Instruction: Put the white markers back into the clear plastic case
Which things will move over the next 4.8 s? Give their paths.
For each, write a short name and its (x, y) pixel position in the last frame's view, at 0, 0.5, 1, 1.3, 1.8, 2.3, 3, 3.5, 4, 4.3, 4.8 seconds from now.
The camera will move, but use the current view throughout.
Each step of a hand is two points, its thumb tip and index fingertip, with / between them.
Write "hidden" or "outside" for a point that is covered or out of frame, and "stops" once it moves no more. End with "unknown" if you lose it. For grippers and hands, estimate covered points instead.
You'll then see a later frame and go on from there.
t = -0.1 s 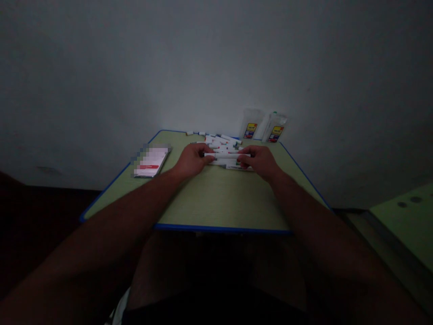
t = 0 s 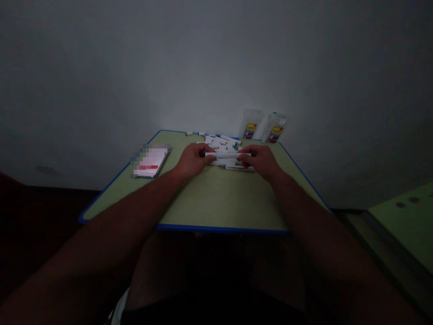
white marker with dark ends: (227, 154) (228, 152) (232, 149) (231, 148) (231, 146) (249, 139) (299, 99) (288, 110) (274, 123) stops
left hand: (215, 157)/(214, 155) (216, 157)/(215, 151) (214, 156)/(214, 151) (213, 154)/(213, 154) (211, 154)/(211, 154) (213, 156)/(214, 153) (214, 159)/(215, 157) (217, 161)/(219, 161) stops
right hand: (236, 156)/(238, 155) (238, 156)/(237, 152) (245, 147)/(247, 145) (244, 147)/(248, 145) (250, 139)/(253, 142) (261, 132)/(264, 133) (325, 86)/(330, 85) (298, 99)/(298, 100) (280, 112)/(282, 113) (278, 115)/(278, 114) (278, 116)/(276, 115)

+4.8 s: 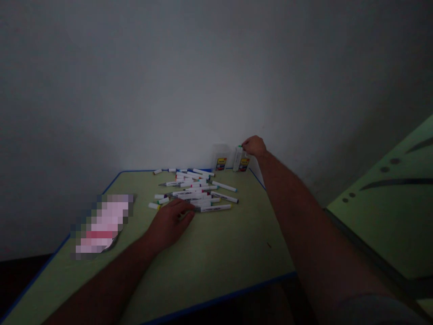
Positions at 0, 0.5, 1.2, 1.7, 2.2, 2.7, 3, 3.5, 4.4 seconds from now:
left hand: (192, 212)/(196, 210) (191, 212)/(195, 210) (192, 212)/(196, 209) (191, 212)/(195, 209) (187, 208)/(190, 203) (166, 197)/(170, 191) (152, 191)/(155, 185) (152, 196)/(157, 191) (151, 209)/(159, 203)
right hand: (245, 148)/(242, 147) (246, 147)/(242, 145) (245, 147)/(241, 145) (246, 147)/(242, 145) (244, 151)/(240, 149) (227, 181)/(226, 181) (227, 189)/(225, 188) (222, 195)/(219, 194) (219, 204)/(215, 203)

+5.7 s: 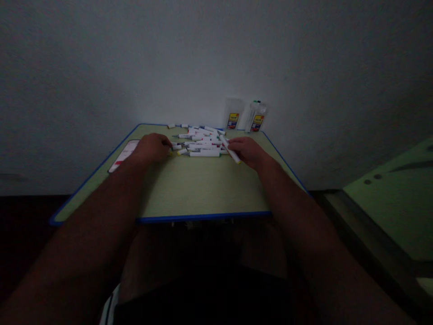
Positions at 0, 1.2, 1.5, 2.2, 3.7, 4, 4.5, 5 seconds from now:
white and yellow marker cap: hidden (169, 150) (170, 151) (179, 142) (185, 145) stops
left hand: (167, 150)/(170, 148) (165, 155)/(172, 151) (167, 155)/(172, 154) (181, 148)/(181, 142) (189, 153)/(185, 146) (189, 152)/(187, 145) (188, 150)/(191, 145) (190, 150)/(191, 144)

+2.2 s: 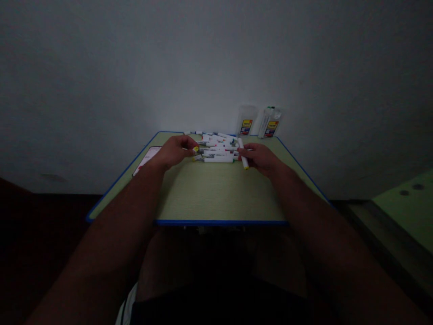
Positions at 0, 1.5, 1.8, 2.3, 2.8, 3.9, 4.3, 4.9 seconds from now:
white marker with yellow ends: (243, 153) (242, 155) (242, 155) (242, 156) (242, 155) (241, 156) (241, 157) (235, 160)
white and yellow marker cap: (196, 149) (201, 152) (201, 152) stops
left hand: (197, 154)/(197, 148) (204, 159)/(201, 152) (204, 158)/(203, 152) (204, 156)/(206, 151) (205, 156)/(206, 150) (206, 158)/(208, 152) (205, 154)/(207, 153) (202, 156)/(204, 151)
right hand: (236, 151)/(238, 151) (236, 152)/(238, 152) (236, 152)/(237, 152) (236, 152)/(238, 153) (234, 151)/(237, 153) (234, 152)/(237, 153) (234, 153)/(235, 157) (232, 161)/(235, 166)

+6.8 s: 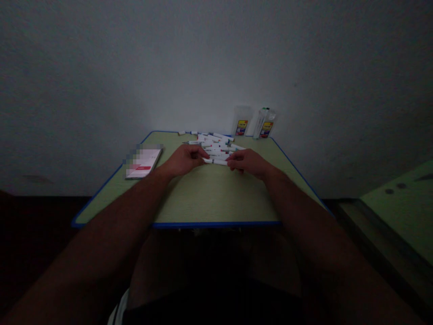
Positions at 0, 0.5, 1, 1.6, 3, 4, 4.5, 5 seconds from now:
white marker with yellow ends: (225, 162) (224, 161) (219, 157) (220, 158) (222, 157) (225, 154) (224, 157) (232, 151)
left hand: (207, 162)/(207, 159) (207, 162)/(208, 158) (203, 160)/(203, 156) (203, 158)/(204, 154) (211, 160)/(210, 158) (214, 157)/(213, 150) (215, 159)/(214, 152) (207, 155)/(207, 142)
right hand: (227, 165)/(226, 164) (225, 162)/(230, 162) (227, 167)/(222, 155) (227, 163)/(223, 156) (230, 160)/(227, 157) (230, 159)/(229, 155) (225, 164)/(224, 159) (230, 155)/(233, 153)

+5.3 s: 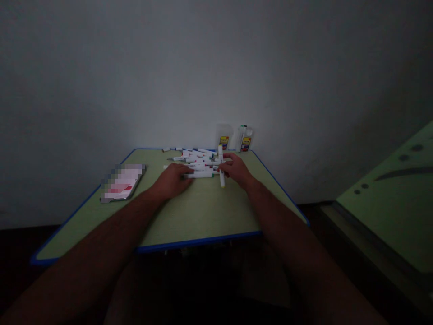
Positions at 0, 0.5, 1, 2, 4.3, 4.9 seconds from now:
white marker with yellow ends: (221, 166) (225, 166) (233, 154) (261, 114) (246, 136) (246, 136)
right hand: (218, 167)/(220, 159) (225, 154)/(227, 159) (236, 148)/(242, 135) (270, 101)/(268, 94) (249, 128)/(248, 127) (250, 127)/(247, 127)

